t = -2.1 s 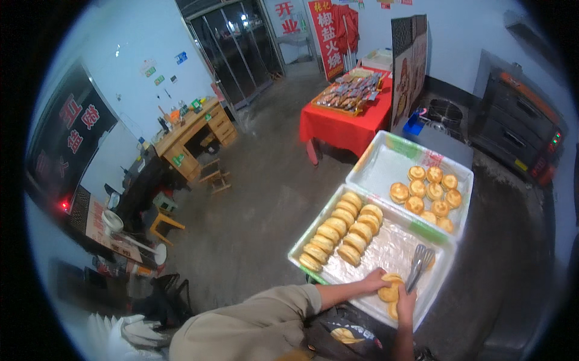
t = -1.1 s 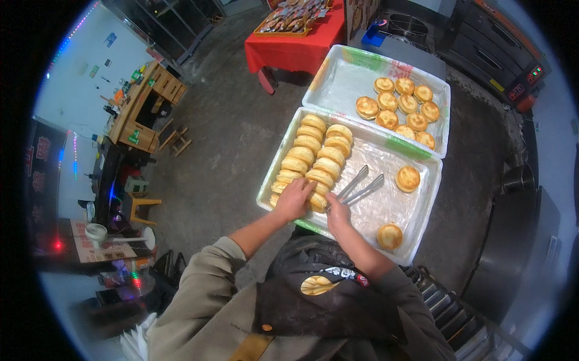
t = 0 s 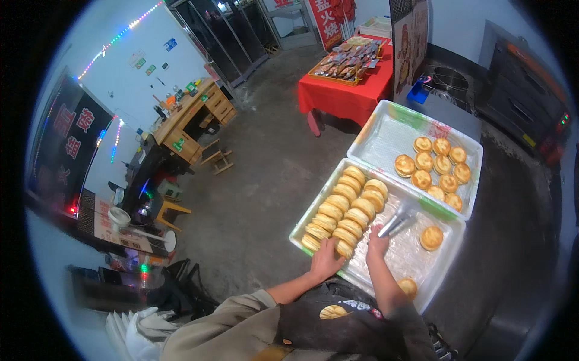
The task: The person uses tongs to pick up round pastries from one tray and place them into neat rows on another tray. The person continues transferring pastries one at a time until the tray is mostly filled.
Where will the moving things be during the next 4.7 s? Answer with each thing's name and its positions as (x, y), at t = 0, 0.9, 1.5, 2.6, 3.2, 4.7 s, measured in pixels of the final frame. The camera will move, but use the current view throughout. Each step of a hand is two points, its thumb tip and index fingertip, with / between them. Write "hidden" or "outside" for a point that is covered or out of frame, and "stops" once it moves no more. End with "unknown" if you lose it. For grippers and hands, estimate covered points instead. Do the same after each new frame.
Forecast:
metal tongs: (395, 221) (425, 246) (371, 270) (390, 261) (381, 264) (399, 210)
round golden pastry: (432, 237) (439, 232) (354, 252) (343, 259) hidden (344, 257)
left hand: (342, 257)/(336, 238) (332, 260)/(331, 245) (312, 250)/(312, 241) (356, 289)/(363, 280) (337, 283)/(347, 269) (340, 264)/(344, 253)
right hand: (373, 229)/(375, 229) (420, 248)/(409, 252) (379, 284)/(386, 275) (393, 272)/(382, 282) (378, 285)/(392, 277) (399, 222)/(408, 218)

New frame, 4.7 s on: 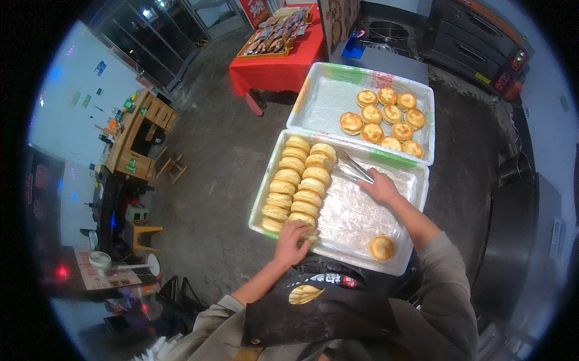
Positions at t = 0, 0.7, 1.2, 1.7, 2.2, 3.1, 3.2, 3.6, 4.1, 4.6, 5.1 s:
metal tongs: (355, 170) (347, 164) (343, 166) (347, 166) (350, 190) (349, 183) (349, 184) (345, 184) stops
right hand: (358, 182)/(368, 176) (355, 173)/(366, 160) (353, 175)/(358, 159) (358, 176)/(365, 161) (362, 204)/(367, 194) (365, 182)/(367, 181) (364, 182)/(368, 180) (361, 191)/(367, 182) (357, 192)/(364, 179) stops

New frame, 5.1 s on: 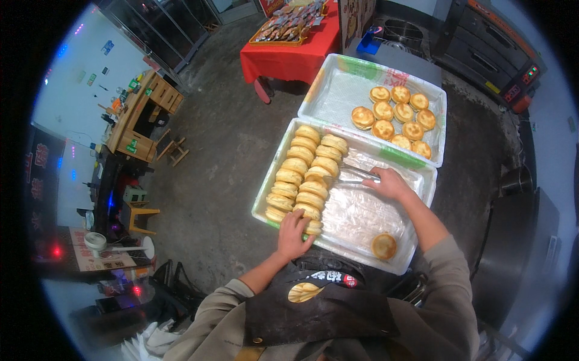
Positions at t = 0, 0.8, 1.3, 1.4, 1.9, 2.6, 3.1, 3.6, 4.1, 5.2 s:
metal tongs: (351, 177) (345, 179) (348, 180) (351, 182) (352, 203) (343, 200) (339, 200) (334, 196) (344, 204) (339, 219)
right hand: (363, 183)/(371, 172) (354, 189)/(364, 180) (356, 191)/(368, 181) (362, 194)/(375, 184) (369, 219)/(374, 209) (357, 212)/(363, 203) (351, 210)/(358, 198) (344, 208)/(354, 197) (359, 219)/(368, 205) (358, 219)/(359, 215)

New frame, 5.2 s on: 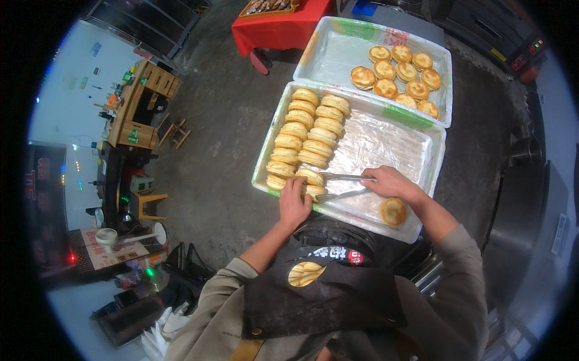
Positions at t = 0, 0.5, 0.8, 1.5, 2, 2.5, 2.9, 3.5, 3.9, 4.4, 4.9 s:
metal tongs: (344, 185) (345, 187) (341, 188) (333, 187) (335, 183) (382, 163) (393, 157) stops
round golden pastry: (314, 192) (314, 191) (314, 190) (313, 188) (311, 179) stops
round golden pastry: (393, 211) (393, 211) (393, 211) (393, 211) (393, 211) (393, 211) (390, 214) (328, 204) (320, 200) (307, 196) (297, 191)
round golden pastry: (309, 178) (310, 175) (310, 176) (309, 175) (309, 166) stops
left hand: (306, 194)/(304, 178) (305, 192)/(304, 177) (305, 190)/(304, 176) (306, 194)/(304, 180) (312, 196)/(309, 191) (313, 191)/(305, 193) (312, 188)/(304, 194) (311, 194)/(309, 189) (310, 197)/(313, 187) (303, 195)/(301, 187) (309, 211)/(303, 198)
right hand: (364, 183)/(365, 179) (360, 190)/(365, 184) (357, 191)/(365, 185) (346, 202)/(352, 187) (343, 195)/(351, 182) (398, 180)/(405, 164) (385, 219)/(386, 201) (332, 206)/(335, 194) (330, 198)/(332, 189) (320, 188)/(324, 184) (313, 172)/(303, 175)

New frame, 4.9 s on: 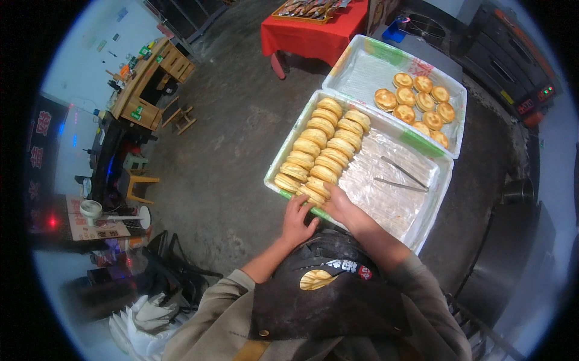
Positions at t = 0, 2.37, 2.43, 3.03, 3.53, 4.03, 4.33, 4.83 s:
left hand: (316, 219)/(313, 204) (317, 218)/(313, 204) (316, 217)/(312, 203) (329, 219)/(337, 205) (377, 227)/(374, 213) (369, 215)/(364, 212) (362, 216)/(360, 213) (391, 176)/(386, 176)
right hand: (325, 181)/(312, 182) (373, 200)/(373, 195) (384, 214)/(387, 207) (383, 287)/(387, 286) (476, 291)/(478, 289) (486, 305)/(484, 303) (479, 311)/(476, 310) (481, 237)/(477, 238)

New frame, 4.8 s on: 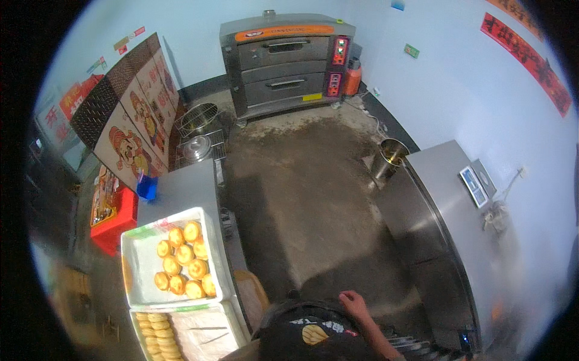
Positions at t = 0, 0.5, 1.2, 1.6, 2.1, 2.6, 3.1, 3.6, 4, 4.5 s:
metal tongs: (210, 335) (210, 335) (208, 334) (205, 335) (168, 278) (149, 239) (149, 257) (156, 273) (152, 270) (158, 271)
left hand: (215, 325)/(214, 326) (228, 339)/(234, 343) (226, 337)/(230, 340) (225, 339)/(227, 336) (199, 280)/(198, 280) (218, 289)/(204, 301) (216, 294)/(212, 317) stops
right hand: (341, 296)/(342, 296) (303, 243)/(304, 241) (270, 208)/(270, 206) (257, 233)/(256, 233) (200, 285)/(201, 283) (161, 237)/(165, 230) (157, 253)/(154, 244) (163, 267)/(167, 261) (162, 262)/(165, 257) (165, 263)/(165, 257)

